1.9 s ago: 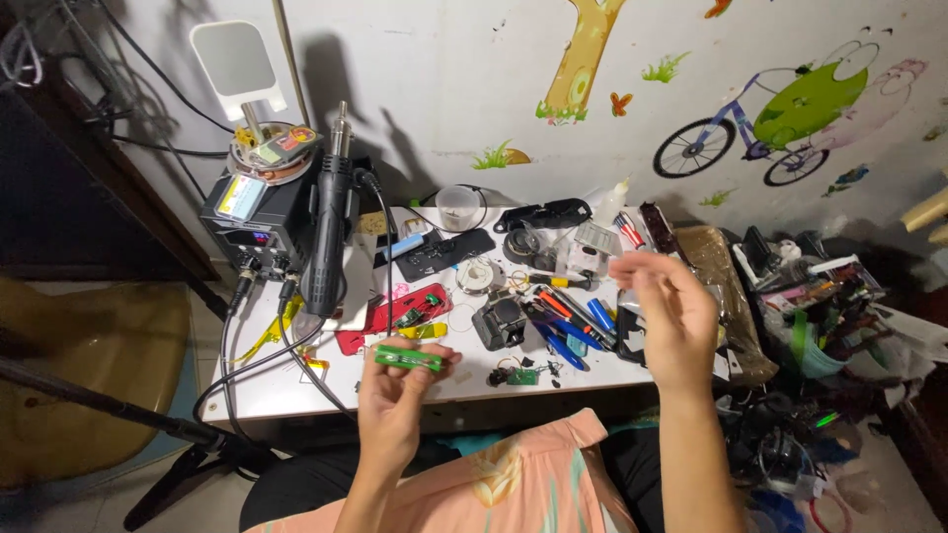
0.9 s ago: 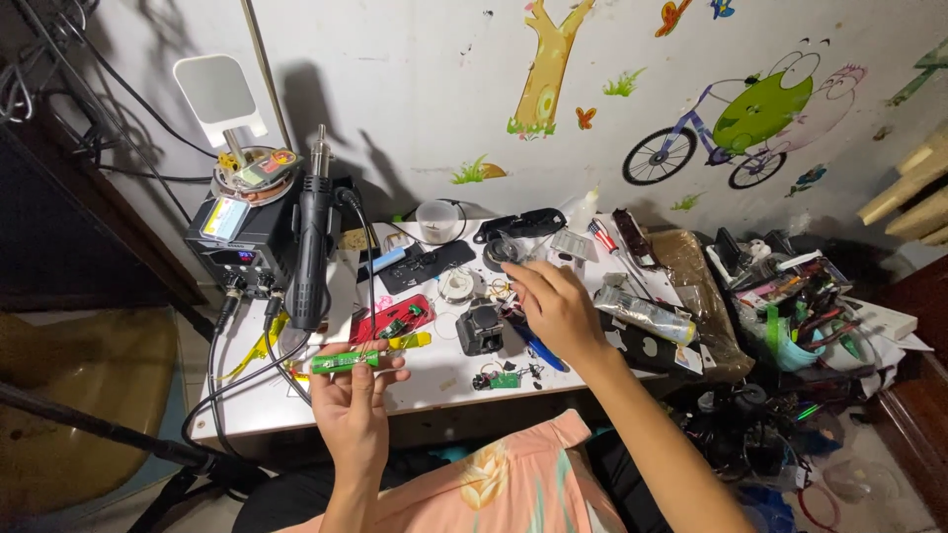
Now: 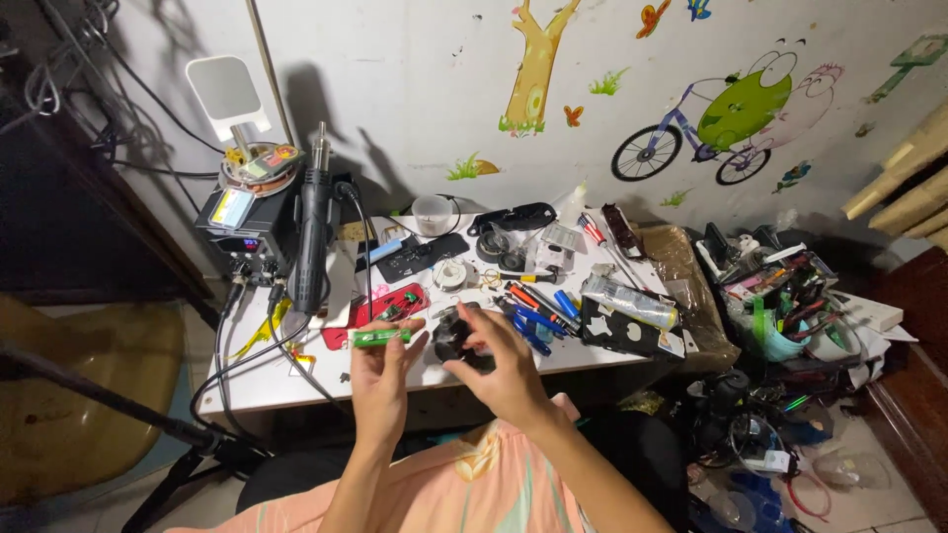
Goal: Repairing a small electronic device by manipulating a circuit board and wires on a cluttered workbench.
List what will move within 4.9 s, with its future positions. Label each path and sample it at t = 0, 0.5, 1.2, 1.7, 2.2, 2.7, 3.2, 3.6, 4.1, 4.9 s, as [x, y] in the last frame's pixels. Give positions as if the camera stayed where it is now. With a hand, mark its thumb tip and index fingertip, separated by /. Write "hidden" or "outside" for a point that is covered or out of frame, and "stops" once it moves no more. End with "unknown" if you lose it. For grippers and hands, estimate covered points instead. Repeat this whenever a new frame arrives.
green cylindrical battery with circuit strip: [381, 336] [403, 338] [461, 284] [443, 282] [423, 305] [435, 313] [439, 323] [451, 331] stops
black plastic device housing: [458, 339] [458, 337] [476, 323] stops
thin red wire: hidden [467, 348] [476, 312] [482, 286] [456, 288] [459, 310] [467, 293] [473, 292] [469, 290] [476, 294]
left hand: [394, 340]/[395, 330] [418, 341]/[415, 331] [479, 292]/[476, 288] [461, 289]/[461, 279] [436, 313]/[434, 300] [447, 320]/[443, 302] [451, 327]/[446, 313] [468, 336]/[457, 320] stops
right hand: [446, 362]/[460, 306] [440, 373]/[467, 311] [516, 305]/[521, 307] [491, 298]/[496, 299] [480, 294]/[470, 295] [470, 316]/[466, 308] [477, 314]/[480, 306] [485, 321]/[493, 318] [469, 315]/[473, 312] [472, 321]/[479, 318]

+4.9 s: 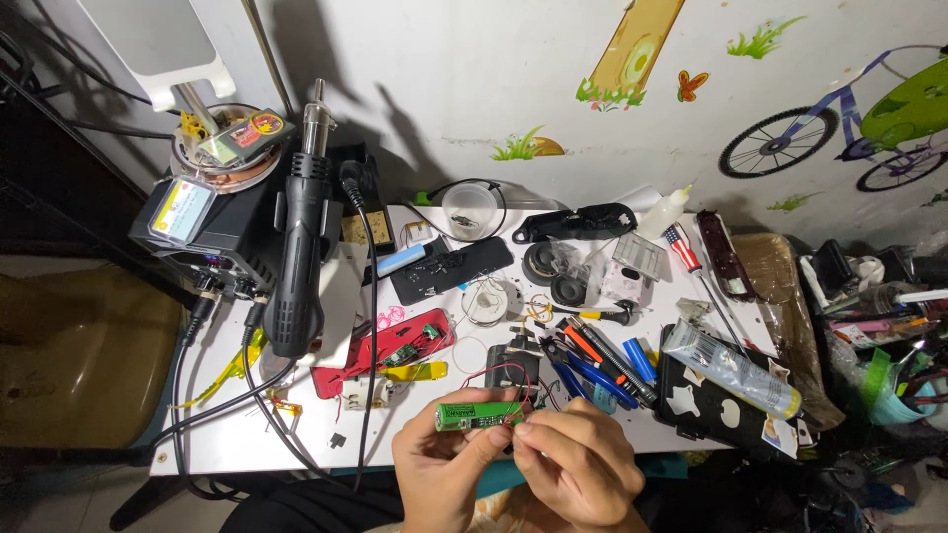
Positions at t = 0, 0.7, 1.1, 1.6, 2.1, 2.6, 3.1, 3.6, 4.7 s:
green cylindrical battery with circuit strip: [478, 416] [479, 413] [473, 403] [440, 367] [490, 393] [494, 412] [491, 418] stops
thin red wire: [524, 383] [527, 384] [524, 378] [483, 344] [543, 395] [545, 404] [538, 395] [536, 395] [537, 404]
left hand: [509, 429]/[492, 393] [505, 430]/[491, 391] [498, 419]/[479, 372] [463, 381]/[455, 344] [508, 414]/[510, 371] [512, 431]/[510, 390] [512, 435]/[509, 391] [512, 435]/[508, 390] [509, 443]/[506, 393]
right hand: [514, 430]/[525, 424] [517, 431]/[523, 425] [537, 423]/[533, 411] [536, 399]/[542, 357] [580, 383]/[578, 372] [566, 400]/[566, 399] [534, 424]/[529, 419] [532, 420]/[527, 415] [528, 423]/[526, 425]

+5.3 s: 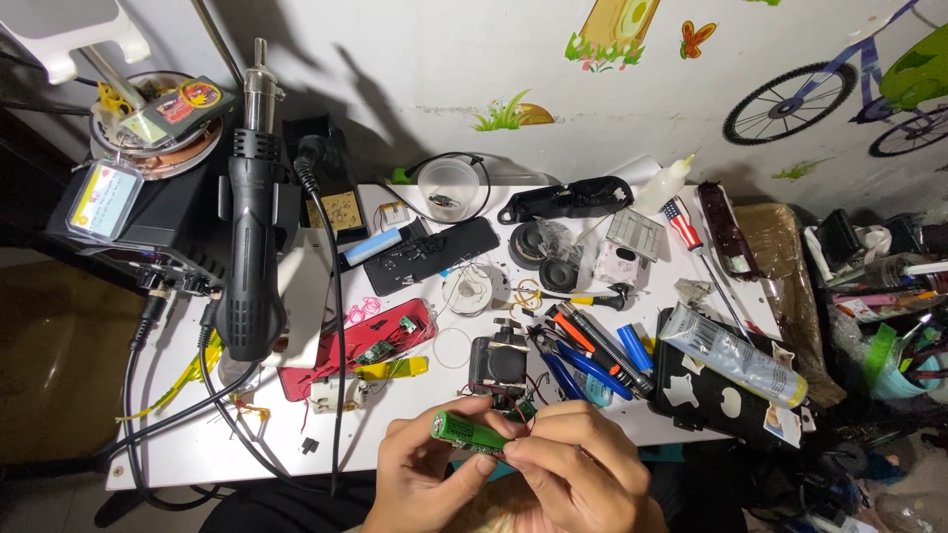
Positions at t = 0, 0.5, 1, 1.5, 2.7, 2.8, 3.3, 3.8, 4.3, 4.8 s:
left hand: [496, 452]/[493, 398] [493, 451]/[493, 403] [492, 452]/[493, 418] [490, 452]/[492, 422] [492, 450]/[493, 417] [494, 449]/[494, 418] [495, 453]/[499, 415] [496, 451]/[500, 414] [495, 451]/[498, 408] [499, 449]/[498, 400]

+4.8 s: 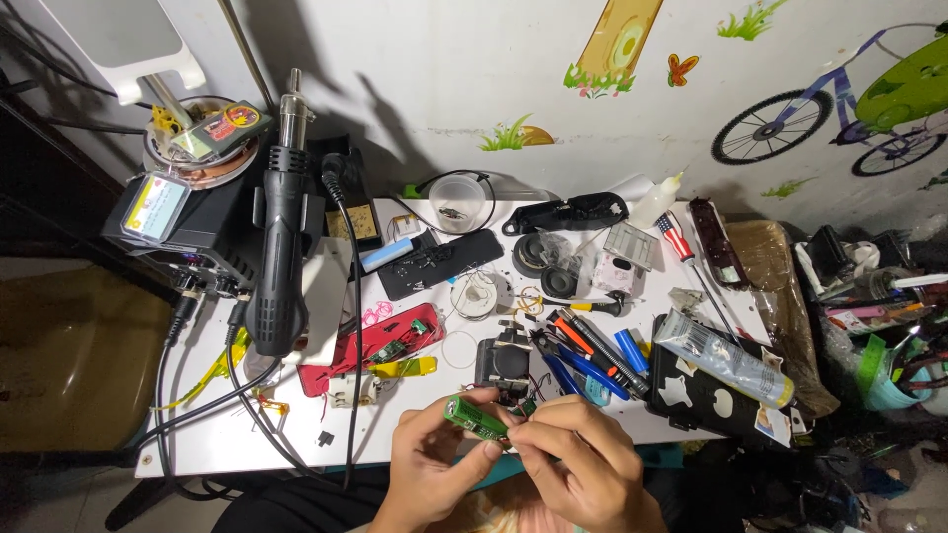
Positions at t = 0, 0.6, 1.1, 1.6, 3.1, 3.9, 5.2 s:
green cylindrical battery with circuit strip: [477, 419] [477, 420] [476, 424] [478, 426] [469, 429] [491, 434] [483, 434]
thin red wire: [523, 412] [524, 412] [528, 415] [525, 421] [522, 422] [539, 426] [528, 423]
left hand: [500, 440]/[499, 396] [501, 439]/[500, 396] [501, 442]/[499, 405] [499, 443]/[495, 407] [488, 447]/[482, 402] [507, 460]/[488, 388] [502, 457]/[492, 389]
right hand: [522, 433]/[517, 429] [522, 436]/[519, 430] [521, 444]/[513, 436] [553, 445]/[532, 455] [529, 462]/[520, 436] [546, 454]/[536, 447] [522, 456]/[518, 452]

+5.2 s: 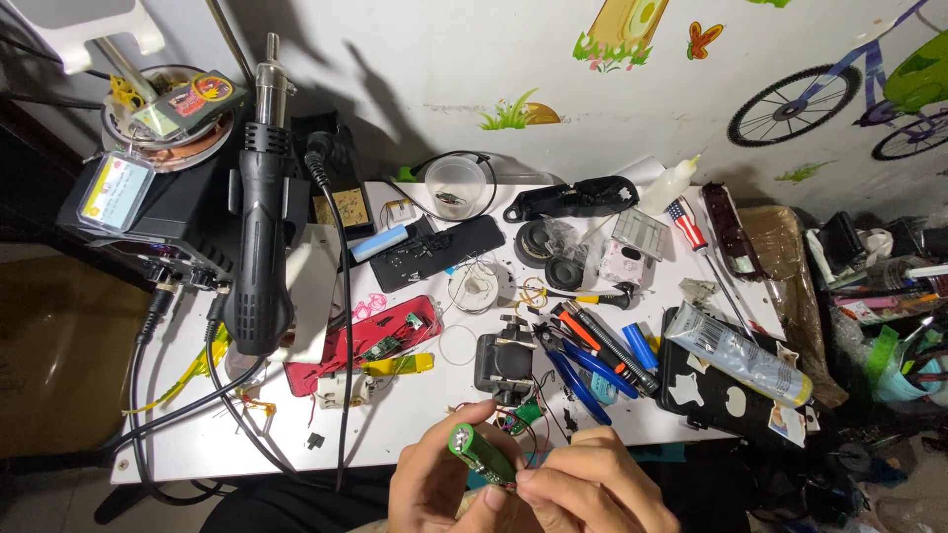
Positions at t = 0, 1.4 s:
left hand: [502, 482]/[492, 402] [504, 481]/[497, 425]

